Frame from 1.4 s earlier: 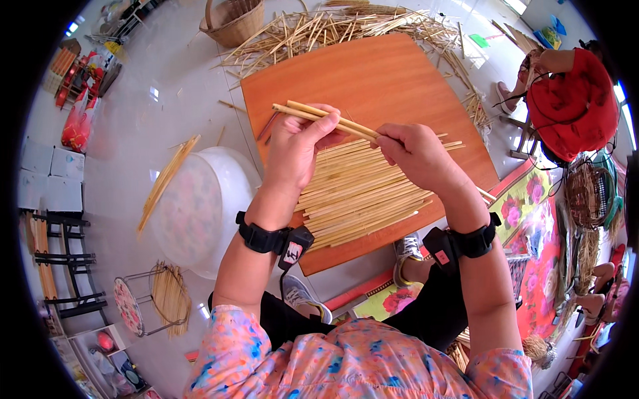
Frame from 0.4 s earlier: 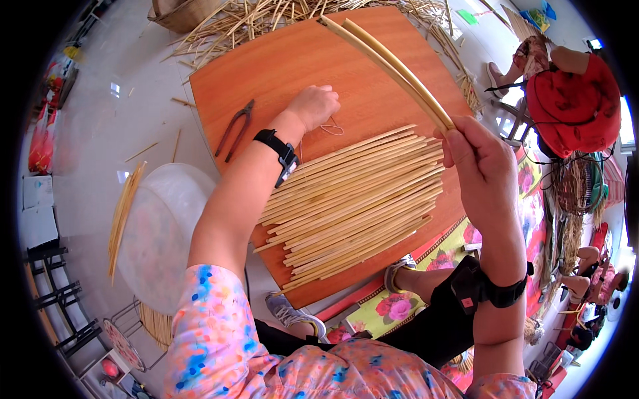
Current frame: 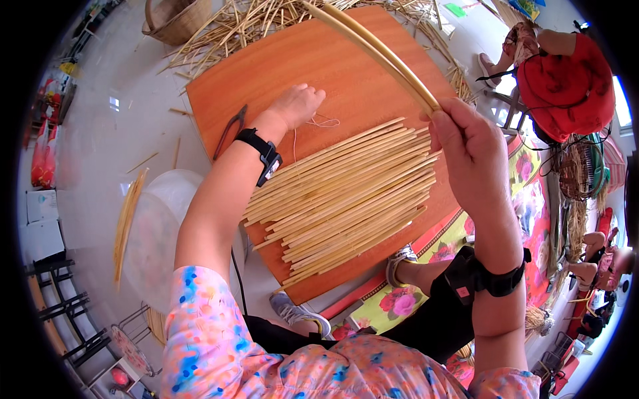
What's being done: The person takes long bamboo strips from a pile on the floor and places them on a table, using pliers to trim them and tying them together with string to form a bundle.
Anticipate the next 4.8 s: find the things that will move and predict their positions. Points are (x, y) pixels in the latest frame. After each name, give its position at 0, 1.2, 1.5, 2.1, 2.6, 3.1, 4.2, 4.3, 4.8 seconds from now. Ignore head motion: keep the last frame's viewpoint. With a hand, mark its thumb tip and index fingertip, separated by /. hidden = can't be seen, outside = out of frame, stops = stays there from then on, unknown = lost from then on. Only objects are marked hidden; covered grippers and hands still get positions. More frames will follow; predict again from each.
pair of bamboo strips: (433, 108) (448, 100) (429, 106) (390, 117) (359, 128) (338, 138) (326, 137) stops
thin white string: (318, 122) (296, 185) (297, 171) (294, 166) (272, 178) hidden hidden hidden hidden
left hand: (315, 107)/(313, 105) (279, 194)/(278, 192) (296, 203)/(291, 202) (300, 195)/(295, 197) (253, 158)/(253, 163) (280, 167)/(275, 161) (282, 169)/(287, 159) stops
right hand: (435, 114)/(429, 118) (465, 105)/(452, 113) (456, 109)/(443, 116) (450, 119)/(440, 120) (363, 135)/(366, 135) (339, 140)/(338, 152) (327, 140)/(328, 154) (325, 141)/(325, 153) (323, 140)/(322, 152)

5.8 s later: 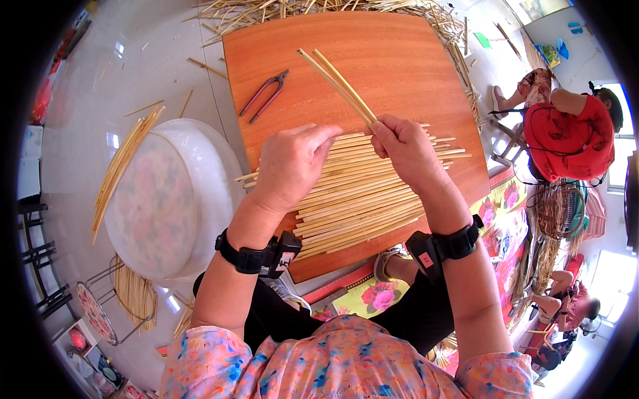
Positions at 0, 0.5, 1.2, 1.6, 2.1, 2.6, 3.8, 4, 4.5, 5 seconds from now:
right hand: (375, 125)/(368, 136) (372, 126)/(366, 138) (366, 131)/(357, 143) (364, 129)/(362, 147) (369, 128)/(365, 137) (369, 129)/(376, 126) (366, 126)/(369, 117) (371, 125)/(370, 120) (374, 123)/(370, 126) (368, 134)/(373, 126)

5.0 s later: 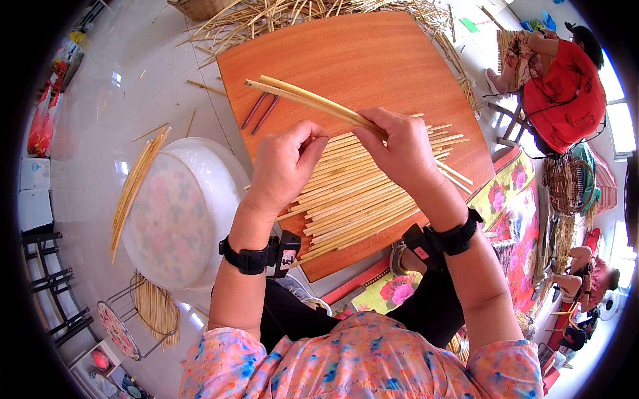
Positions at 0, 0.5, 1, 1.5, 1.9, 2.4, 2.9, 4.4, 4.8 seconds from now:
pair of bamboo strips: (363, 123) (368, 122) (363, 124) (361, 124) (363, 125) (350, 132) (349, 124) (359, 109) (351, 115)
red-handled pliers: (262, 108) (262, 108) (262, 108) (262, 108) (262, 108) (262, 108) (262, 108) (269, 96) (263, 104)
left hand: (322, 138)/(322, 138) (322, 140)/(324, 140) (321, 141)/(324, 141) (322, 139)/(324, 139) (322, 138)/(325, 139) (328, 134)/(329, 136) (322, 111)/(321, 129) (273, 107)/(262, 111) (268, 113)/(261, 119)
right hand: (357, 129)/(362, 121) (359, 123)/(366, 117) (357, 125)/(364, 123) (358, 125)/(365, 124) (359, 127)/(365, 125) (345, 134)/(353, 132) (346, 129)/(354, 121) (352, 112)/(360, 111) (348, 116)/(354, 114)

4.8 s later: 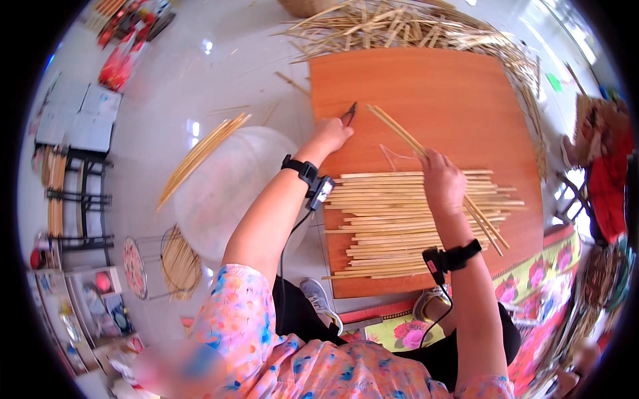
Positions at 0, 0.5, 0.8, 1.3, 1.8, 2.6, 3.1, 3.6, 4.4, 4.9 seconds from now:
pair of bamboo strips: (426, 156) (417, 157) (415, 160) (415, 162) (422, 149) (424, 163) (421, 163) (416, 161) (411, 162) (410, 164)
thin white string: (386, 154) (386, 154) (386, 154) (386, 154) (386, 154) (386, 154) (386, 154) (405, 162) stops
red-handled pliers: (346, 118) (355, 130) (382, 152) (392, 158) (404, 149) (378, 100) (366, 119) (358, 124) stops
left hand: (349, 128)/(341, 131) (348, 148)/(347, 147) (364, 169)/(363, 161) (369, 173)/(368, 167) (380, 166)/(378, 161) (365, 111)/(357, 113) (361, 111)/(354, 108) (413, 149)/(397, 150) (402, 147)/(397, 150) (404, 155)/(392, 158)
right hand: (423, 156)/(429, 155) (411, 160)/(418, 158) (410, 163)/(417, 158) (409, 162)/(415, 162) (416, 150)/(421, 153) (416, 159)/(420, 159) (418, 162)/(421, 163) (408, 165)/(412, 158) stops

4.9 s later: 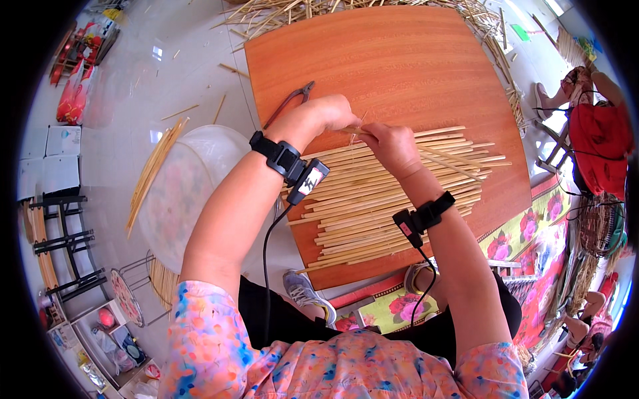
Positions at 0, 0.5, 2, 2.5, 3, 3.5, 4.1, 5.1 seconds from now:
thin white string: (353, 136) (352, 129) (343, 116) (345, 115) (345, 114) (345, 111) (344, 111) (345, 105)
left hand: (357, 125)/(345, 131) (348, 108)/(344, 113) (337, 73)/(332, 79) (338, 72)/(335, 77) (332, 68)/(330, 73) (333, 64)/(330, 72) (332, 65)/(329, 70) (330, 58)/(329, 64)
right hand: (360, 136)/(366, 131) (355, 131)/(362, 129) (362, 139)/(360, 140) (367, 143)/(358, 136) (368, 145)/(357, 141) (364, 137)/(359, 138) stops

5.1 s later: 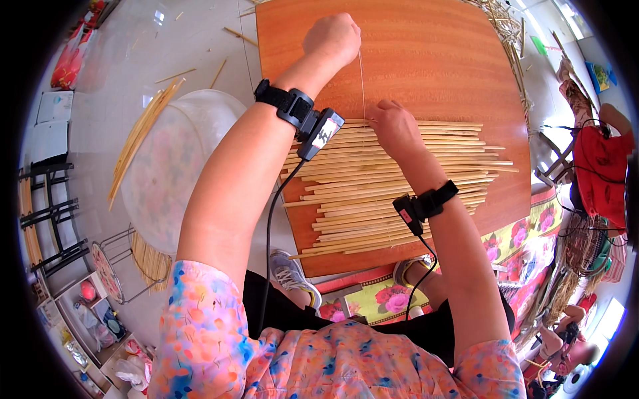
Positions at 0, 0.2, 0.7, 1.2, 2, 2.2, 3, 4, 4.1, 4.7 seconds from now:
thin white string: (362, 82) (360, 87) (358, 89) (358, 90) (380, 136) (362, 182) hidden (275, 221) (275, 221) hidden
pair of bamboo strips: hidden hidden hidden hidden hidden hidden hidden (157, 130) (158, 129) (150, 157)
left hand: (352, 30)/(349, 36) (347, 35)/(347, 38) (348, 34)/(347, 36) (354, 34)/(351, 38) (368, 96)/(362, 95) (340, 150)/(337, 140) (128, 199)/(134, 200) (128, 170)/(130, 171) (129, 170)/(131, 171) (117, 201)/(118, 200)
right hand: (375, 119)/(374, 121) (378, 123)/(373, 124) (375, 132)/(368, 127) (356, 154)/(374, 120) (371, 142)/(398, 115) (401, 137)/(433, 113) (458, 294)/(440, 277) (317, 285)/(306, 274) (317, 287)/(305, 276) (310, 325)/(301, 310)

